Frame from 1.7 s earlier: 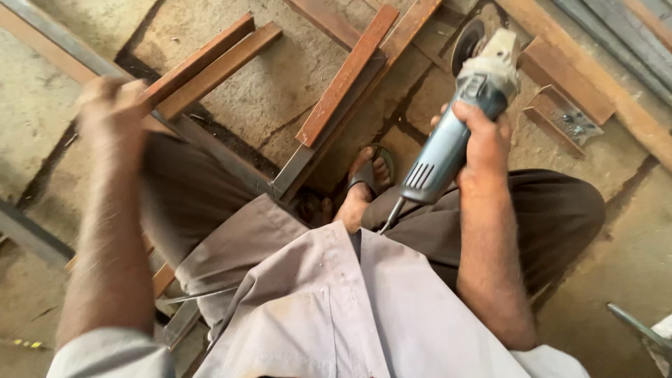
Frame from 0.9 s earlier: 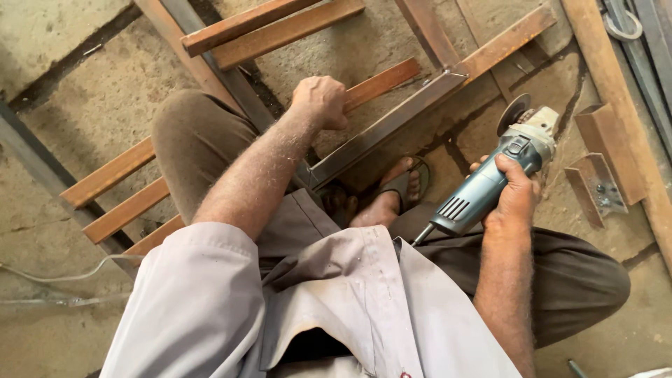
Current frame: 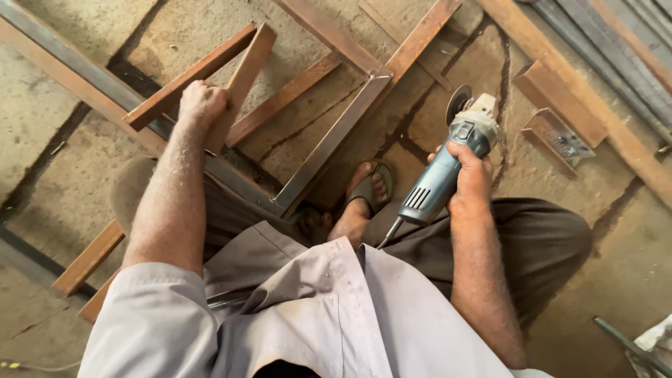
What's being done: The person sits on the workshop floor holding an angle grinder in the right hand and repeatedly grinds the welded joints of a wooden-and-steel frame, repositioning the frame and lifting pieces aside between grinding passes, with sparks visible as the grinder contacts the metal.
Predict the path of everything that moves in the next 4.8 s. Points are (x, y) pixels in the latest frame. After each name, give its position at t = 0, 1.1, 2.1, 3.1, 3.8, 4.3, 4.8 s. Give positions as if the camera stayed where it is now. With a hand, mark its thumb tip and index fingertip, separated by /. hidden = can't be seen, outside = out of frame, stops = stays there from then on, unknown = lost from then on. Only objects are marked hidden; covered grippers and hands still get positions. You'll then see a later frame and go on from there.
angle grinder: (454, 158) (451, 161) (448, 98) (442, 93) (431, 100) (422, 106) (425, 112)
rusty rectangular steel tube: (238, 88) (340, 118) (340, 109) (337, 111) (336, 112) (333, 113) (340, 116)
left hand: (226, 99)/(229, 97) (343, 137)/(333, 140) (347, 124)/(340, 135) (351, 123)/(344, 136) (350, 124)/(342, 135) (351, 122)/(343, 134) (359, 137)/(342, 129)
right hand: (453, 145)/(451, 141) (449, 150)/(449, 145) (429, 109)/(464, 79) (427, 102)/(457, 68) (419, 113)/(451, 69) (411, 121)/(447, 72) (409, 127)/(442, 81)

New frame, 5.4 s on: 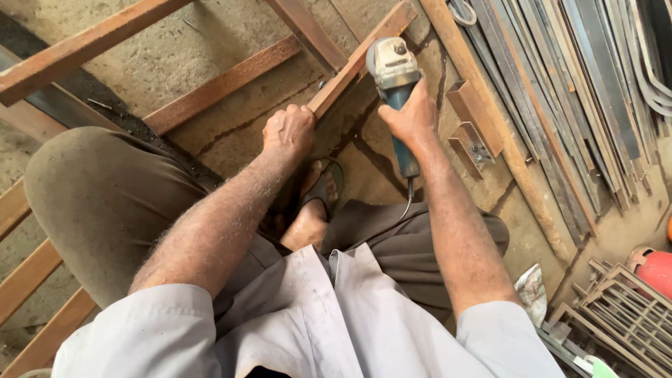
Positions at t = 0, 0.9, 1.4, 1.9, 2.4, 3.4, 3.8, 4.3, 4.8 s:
angle grinder: (399, 99) (392, 88) (390, 95) (387, 102) (385, 107) (393, 88) (374, 120) (370, 119) (375, 115)
right hand: (384, 108)/(422, 69) (381, 100)/(417, 58) (377, 105)/(412, 60) (376, 114)/(410, 73) (374, 120)/(409, 74) (382, 97)/(417, 55) (365, 132)/(394, 82) (362, 129)/(393, 80) (366, 128)/(398, 80)

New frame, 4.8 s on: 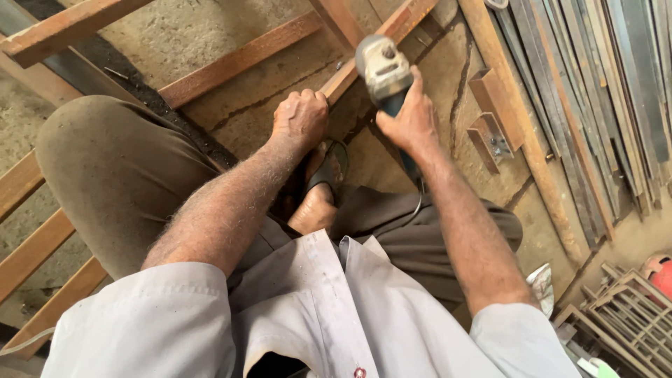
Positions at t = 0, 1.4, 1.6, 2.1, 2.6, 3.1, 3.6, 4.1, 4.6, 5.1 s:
angle grinder: (393, 101) (382, 111) (403, 91) (399, 97) (396, 101) (395, 102) (384, 119) (388, 96) (443, 126) (433, 146)
rusty rectangular steel tube: (337, 85) (337, 84) (340, 83) (341, 79) (347, 76) (348, 76) (345, 80) (347, 77) (343, 47) (339, 36)
left hand: (317, 113)/(313, 109) (319, 113)/(313, 111) (320, 112)/(314, 110) (310, 121)/(305, 116) (317, 116)/(312, 113) (320, 115)/(314, 110) (318, 115)/(313, 111) (313, 115)/(310, 111) (309, 69)/(292, 65) (336, 31)/(338, 5)
right hand: (383, 114)/(420, 65) (373, 127)/(407, 73) (391, 104)/(429, 57) (387, 106)/(423, 57) (385, 112)/(421, 62) (385, 116)/(424, 64) (378, 136)/(411, 81) (383, 113)/(420, 61) (431, 125)/(439, 120) (427, 140)/(434, 133)

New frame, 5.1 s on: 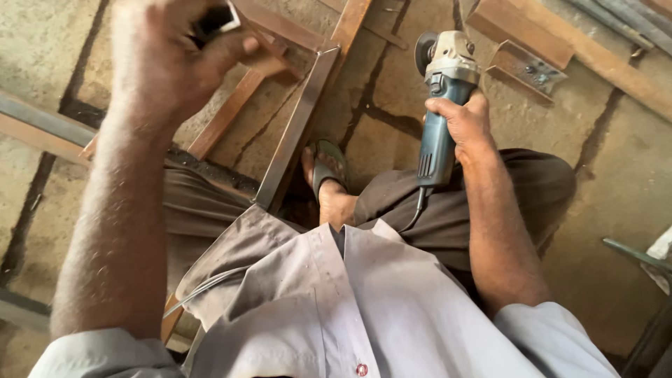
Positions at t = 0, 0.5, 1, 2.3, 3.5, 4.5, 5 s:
angle grinder: (443, 105) (432, 114) (432, 117) (407, 65) (402, 67) (413, 58) (426, 46)
rusty rectangular steel tube: (252, 50) (248, 73) (285, 87) (345, 83) stops
left hand: (248, 48)/(235, 28) (266, 73)/(232, 55) (292, 98)/(274, 70) (334, 120)/(330, 112) stops
right hand: (431, 101)/(441, 92) (417, 113)/(427, 101) (418, 114)/(429, 104) (396, 80)/(424, 25) (392, 85)/(419, 26) (399, 74)/(427, 21) (407, 58)/(438, 18)

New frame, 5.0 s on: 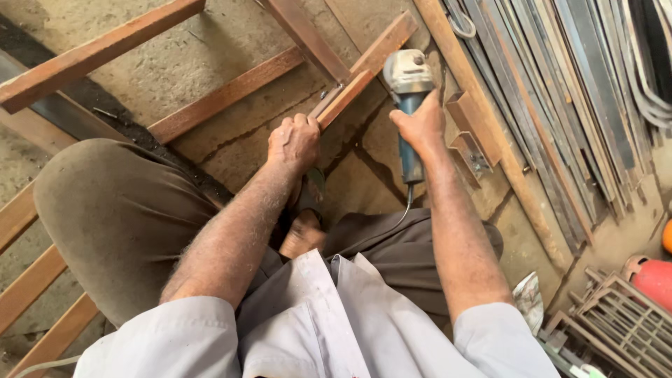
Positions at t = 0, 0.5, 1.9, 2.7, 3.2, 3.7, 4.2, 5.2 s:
angle grinder: (411, 108) (394, 114) (401, 140) (389, 120) (392, 111) (394, 105) (390, 105) (378, 131)
left hand: (310, 141)/(307, 130) (309, 140)/(307, 131) (320, 151)/(302, 112) (306, 141)/(302, 135) (309, 146)/(301, 137) stops
right hand: (393, 112)/(425, 90) (381, 121)/(417, 84) (385, 142)/(411, 123) (377, 124)/(409, 91) (378, 115)/(408, 90) (379, 110)/(409, 86) (376, 110)/(406, 84) (368, 137)/(401, 100)

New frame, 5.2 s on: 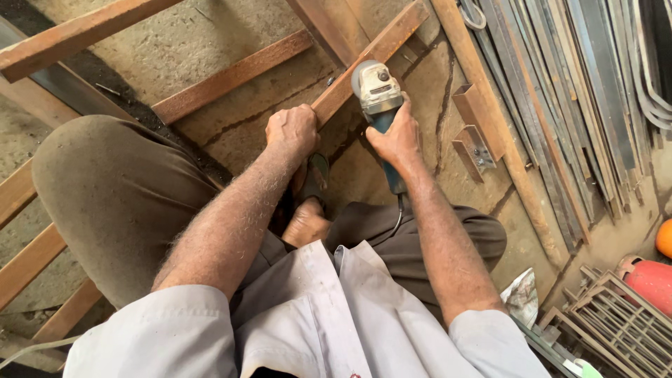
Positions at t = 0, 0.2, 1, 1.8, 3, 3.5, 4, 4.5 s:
angle grinder: (383, 121) (398, 109) (377, 113) (382, 118) (358, 123) (392, 112) (400, 109) (385, 108)
right hand: (373, 127)/(408, 90) (383, 115)/(419, 85) (367, 122)/(403, 82) (370, 128)/(408, 89) (349, 135)/(386, 89) (380, 115)/(417, 83) (385, 116)/(420, 89) (373, 114)/(410, 77)

